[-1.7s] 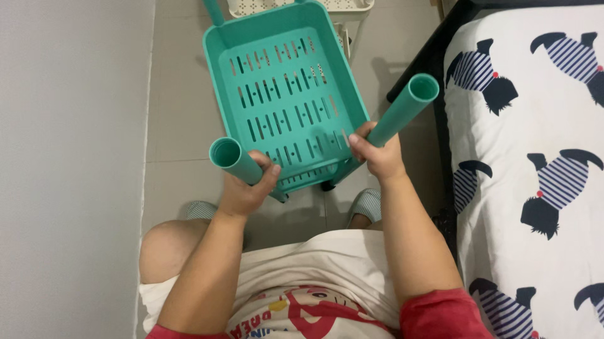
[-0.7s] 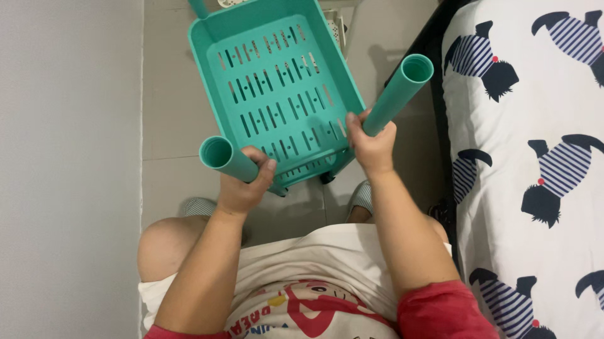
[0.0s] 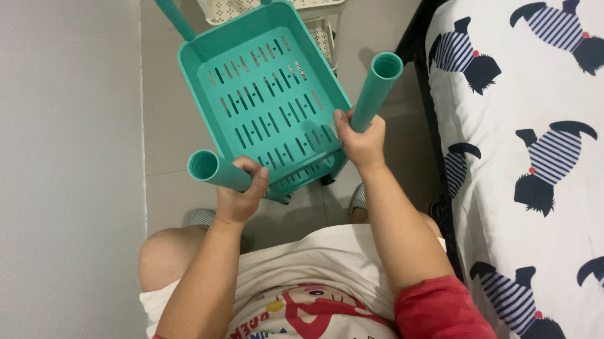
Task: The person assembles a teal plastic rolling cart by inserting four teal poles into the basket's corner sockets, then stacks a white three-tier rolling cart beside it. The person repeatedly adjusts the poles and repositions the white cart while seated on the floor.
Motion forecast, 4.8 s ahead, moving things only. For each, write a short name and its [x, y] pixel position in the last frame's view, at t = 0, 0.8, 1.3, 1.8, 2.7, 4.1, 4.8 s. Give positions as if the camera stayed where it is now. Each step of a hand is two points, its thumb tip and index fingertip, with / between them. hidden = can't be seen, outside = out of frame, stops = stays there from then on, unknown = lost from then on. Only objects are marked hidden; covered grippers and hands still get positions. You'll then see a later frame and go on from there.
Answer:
teal plastic rolling cart: [266, 99] [268, 99] [263, 104] [254, 108] [257, 115] [254, 114] [274, 108]
left hand: [266, 170]/[258, 180] [329, 184]/[315, 183] [301, 175]/[287, 170] [311, 171]/[293, 169] [315, 176]/[298, 176] [315, 171]/[297, 171] [261, 166]/[248, 150]
right hand: [337, 115]/[342, 128] [363, 152]/[347, 116] [332, 137]/[340, 143] [333, 123]/[344, 121] [339, 127]/[345, 118] [345, 108]/[348, 121] [374, 108]/[394, 84]

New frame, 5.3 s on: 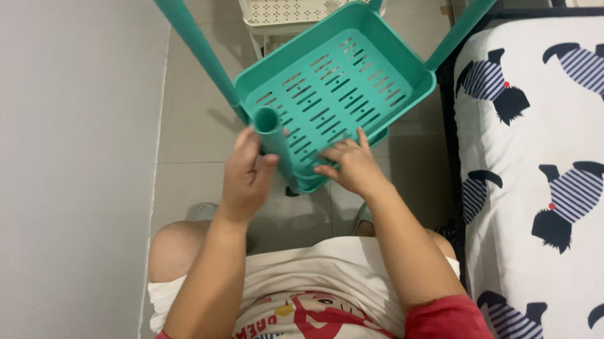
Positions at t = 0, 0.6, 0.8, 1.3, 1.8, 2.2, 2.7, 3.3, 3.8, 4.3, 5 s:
teal plastic rolling cart: [332, 94] [342, 91] [344, 93] [343, 93] [347, 95] [348, 89] [353, 92] [321, 103] [332, 103] [326, 97] [338, 103]
white three-tier rolling cart: [293, 11] [293, 11] [293, 11] [293, 11] [293, 11] [293, 11] [293, 11] [293, 11] [293, 11] [293, 11] outside
left hand: [269, 157]/[261, 128] [229, 49]/[225, 64] [239, 71]/[230, 80] [224, 25]/[224, 39] [242, 73]/[197, 51] [344, 150]/[332, 156] [353, 154]/[310, 132] [219, 100]/[212, 106] [238, 77]/[231, 82] [251, 85]/[243, 91] [259, 103]/[252, 112]
right hand: [318, 175]/[323, 161] [368, 138]/[415, 113] [374, 142]/[415, 113] [375, 139]/[416, 109] [375, 138]/[417, 110] [371, 138]/[416, 111] [370, 142]/[416, 119] [371, 137]/[381, 128] [375, 144]/[384, 145] [355, 27]/outside outside

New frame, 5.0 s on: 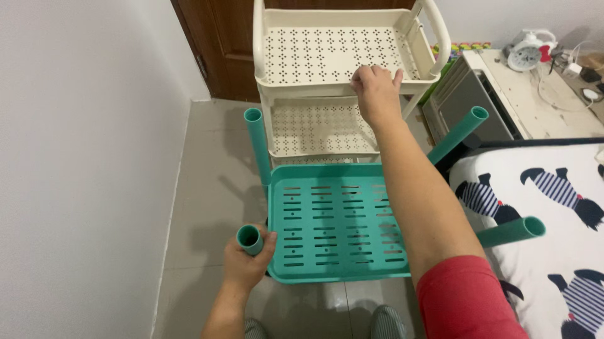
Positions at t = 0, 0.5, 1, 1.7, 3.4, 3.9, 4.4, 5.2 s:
teal plastic rolling cart: [340, 224] [340, 231] [261, 254] [173, 239] [162, 222] [166, 218] [182, 201] [185, 212]
white three-tier rolling cart: [326, 118] [320, 125] [320, 125] [316, 114] [348, 176] [348, 189] [355, 190] [365, 194]
left hand: [274, 237]/[267, 244] [261, 244]/[253, 246] [115, 283]/[114, 291] outside [48, 265]/[52, 271] [98, 283]/[32, 276] [150, 270]/[135, 263] [153, 276]/[131, 269]
right hand: [353, 84]/[357, 81] [361, 93]/[362, 60] [513, 124]/[522, 105] [365, 91]/[373, 50] [414, 124]/[417, 124] [551, 178]/[568, 166] [427, 202]/[434, 199] [421, 208]/[440, 193]

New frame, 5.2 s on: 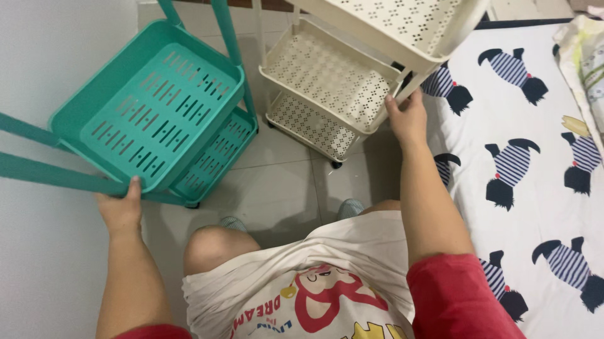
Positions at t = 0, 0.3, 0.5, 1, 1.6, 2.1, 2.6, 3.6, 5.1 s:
white three-tier rolling cart: [332, 73] [334, 79] [334, 79] [338, 78] [362, 76] [379, 77] [391, 81] [397, 75] [393, 79]
left hand: [135, 180]/[112, 176] [136, 181]/[126, 179] [132, 181]/[123, 180] [159, 208]/[124, 207] [418, 72]/[399, 27] [452, 68]/[431, 67] [436, 66]/[416, 67] stops
right hand: [388, 100]/[407, 84] [390, 105]/[403, 75] [391, 109]/[405, 80] [400, 110]/[404, 94] [358, 127]/[366, 108] [338, 120]/[346, 99] [460, 81]/[431, 81] [470, 77]/[478, 76] [413, 103]/[434, 80]

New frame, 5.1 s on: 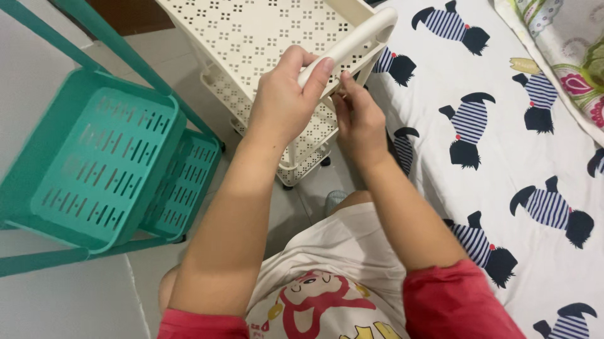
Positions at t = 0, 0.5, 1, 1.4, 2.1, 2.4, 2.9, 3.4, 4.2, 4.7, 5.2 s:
white three-tier rolling cart: [278, 94] [271, 97] [274, 96] [271, 92] [271, 118] [261, 122] [266, 120] [270, 127] [271, 126] [264, 125] [258, 129]
left hand: [327, 65]/[314, 68] [319, 75]/[305, 76] [310, 76]/[298, 77] [319, 68]/[308, 69] [119, 58]/[90, 43] [100, 24]/[123, 40] [122, 29]/[139, 46] [104, 6]/[114, 13] [197, 143]/[199, 142] [191, 142]/[181, 132] [174, 140]/[172, 135]
right hand: [334, 100]/[343, 74] [373, 50]/[393, 14] [322, 113]/[326, 84] [342, 95]/[362, 55] [410, 35]/outside outside outside outside [358, 94]/[357, 105] [352, 99]/[351, 100] [355, 96]/[351, 106]

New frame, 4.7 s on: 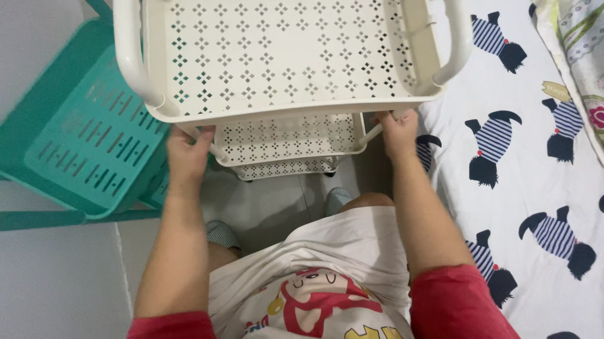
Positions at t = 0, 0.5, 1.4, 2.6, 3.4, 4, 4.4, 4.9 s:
teal plastic rolling cart: [90, 132] [90, 132] [69, 163] [171, 190] [190, 164] [198, 179] [192, 176] [188, 184]
white three-tier rolling cart: [291, 118] [283, 121] [275, 72] [250, 63] stops
left hand: [207, 124]/[198, 111] [188, 118]/[186, 112] [135, 190]/[128, 184] [213, 228]/[217, 216] [204, 209]/[209, 200] [194, 209]/[178, 201] [197, 204]/[182, 198] [226, 204]/[216, 198]
right hand: [385, 103]/[383, 104] [389, 101]/[382, 110] [364, 51]/[354, 68] [297, 151]/[292, 129] [321, 159]/[326, 120] [297, 162]/[302, 158] [298, 155]/[305, 150] [312, 126]/[316, 125]

